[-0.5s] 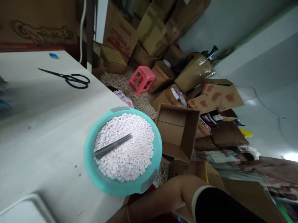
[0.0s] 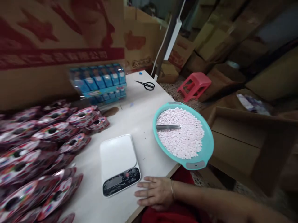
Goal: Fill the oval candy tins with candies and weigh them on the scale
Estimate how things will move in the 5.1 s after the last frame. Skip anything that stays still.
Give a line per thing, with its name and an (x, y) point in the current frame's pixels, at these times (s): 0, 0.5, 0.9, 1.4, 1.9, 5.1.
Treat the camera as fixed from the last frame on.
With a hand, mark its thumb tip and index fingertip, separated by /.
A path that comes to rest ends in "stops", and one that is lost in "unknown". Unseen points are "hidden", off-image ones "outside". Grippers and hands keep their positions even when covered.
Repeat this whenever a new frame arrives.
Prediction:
white digital scale: (119, 164) (119, 164) (119, 164) (126, 167) stops
right hand: (153, 207)/(139, 202) (154, 212)/(142, 205) (149, 187)/(145, 173) (147, 171)/(143, 168) (149, 175)/(149, 176) unknown

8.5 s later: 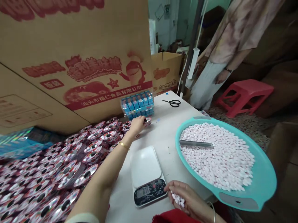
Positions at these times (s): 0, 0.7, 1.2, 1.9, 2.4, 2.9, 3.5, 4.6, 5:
oval candy tin: hidden (135, 135) (146, 162) stops
handful of pale pink candies: (178, 199) (173, 198) (180, 201) (146, 158) (153, 158) (162, 158) hidden hidden (166, 167)
left hand: (147, 123)/(146, 120) (135, 136)/(135, 137) (147, 167)/(144, 158) (128, 188)/(127, 181) (130, 186)/(130, 181) (127, 185)/(127, 178) (141, 172)/(139, 159) (132, 177)/(131, 167) (122, 166)/(123, 163)
right hand: (169, 184)/(167, 190) (167, 188)/(162, 191) (168, 188)/(168, 191) (144, 163)/(141, 160) (142, 164)/(141, 160) (155, 153)/(154, 152) (144, 160)/(139, 159) (142, 161)/(139, 162) (157, 158)/(154, 157)

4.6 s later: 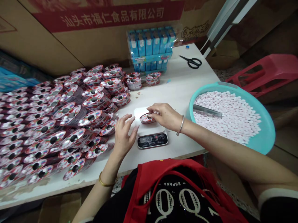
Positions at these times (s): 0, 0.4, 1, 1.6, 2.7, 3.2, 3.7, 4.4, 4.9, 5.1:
oval candy tin: (148, 118) (148, 118) (148, 118) (150, 113) (153, 83) stops
oval candy tin: (134, 84) (134, 84) (134, 84) (134, 84) (151, 105) (149, 118) stops
handful of pale pink candies: hidden (182, 122) (181, 144) (176, 141) (179, 144) (180, 139) (163, 110) hidden hidden hidden
left hand: (137, 126)/(136, 118) (125, 116)/(126, 114) (126, 113)/(124, 114) (154, 114)/(152, 105) (149, 104)/(147, 104) (139, 125)/(136, 118) (131, 140)/(131, 137) (136, 135)/(136, 132) (132, 128)/(133, 124) (136, 126)/(137, 119)
right hand: (150, 113)/(146, 114) (174, 112)/(168, 111) (177, 134)/(171, 134) (173, 130)/(168, 133) (177, 140)/(174, 137) (175, 141)/(172, 137) (154, 115)/(155, 117) (153, 114)/(149, 117) (174, 112)/(173, 112) (183, 118)/(181, 118)

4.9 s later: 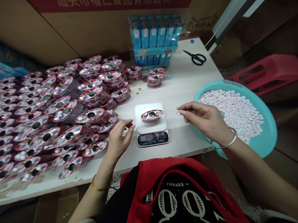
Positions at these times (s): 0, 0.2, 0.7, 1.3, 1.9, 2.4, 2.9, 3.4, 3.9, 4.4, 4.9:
oval candy tin: (152, 115) (152, 115) (153, 115) (156, 90) (157, 86) stops
oval candy tin: (134, 72) (134, 72) (134, 72) (134, 72) (135, 72) (147, 89) (151, 115) stops
handful of pale pink candies: hidden hidden hidden hidden hidden (227, 122) (223, 118) (175, 112) (159, 110) hidden hidden
left hand: (133, 127)/(134, 122) (138, 124)/(138, 117) (148, 116)/(149, 114) (159, 93)/(160, 87) (134, 67)/(134, 66) (154, 89)/(146, 86) (151, 119)/(147, 107) (132, 134)/(130, 129) (132, 132)/(131, 128) stops
right hand: (180, 111)/(178, 111) (189, 118)/(186, 117) (183, 124)/(179, 124) (197, 120)/(189, 121) (204, 127)/(206, 124) (226, 115)/(224, 114) (219, 111)/(220, 110) (167, 107)/(167, 106) (152, 113)/(147, 112) (151, 108)/(150, 112) (152, 108)/(150, 111)

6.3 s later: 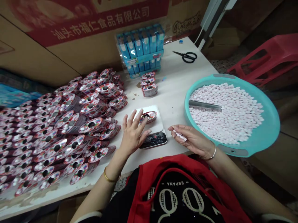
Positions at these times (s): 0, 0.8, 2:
oval candy tin: (149, 117) (149, 117) (152, 96)
handful of pale pink candies: (180, 136) (175, 139) (170, 128)
left hand: (149, 130)/(149, 118) (131, 128)/(130, 121) (152, 100)/(152, 93)
right hand: (173, 127)/(168, 129) (167, 132)/(163, 131) (163, 118)/(159, 121)

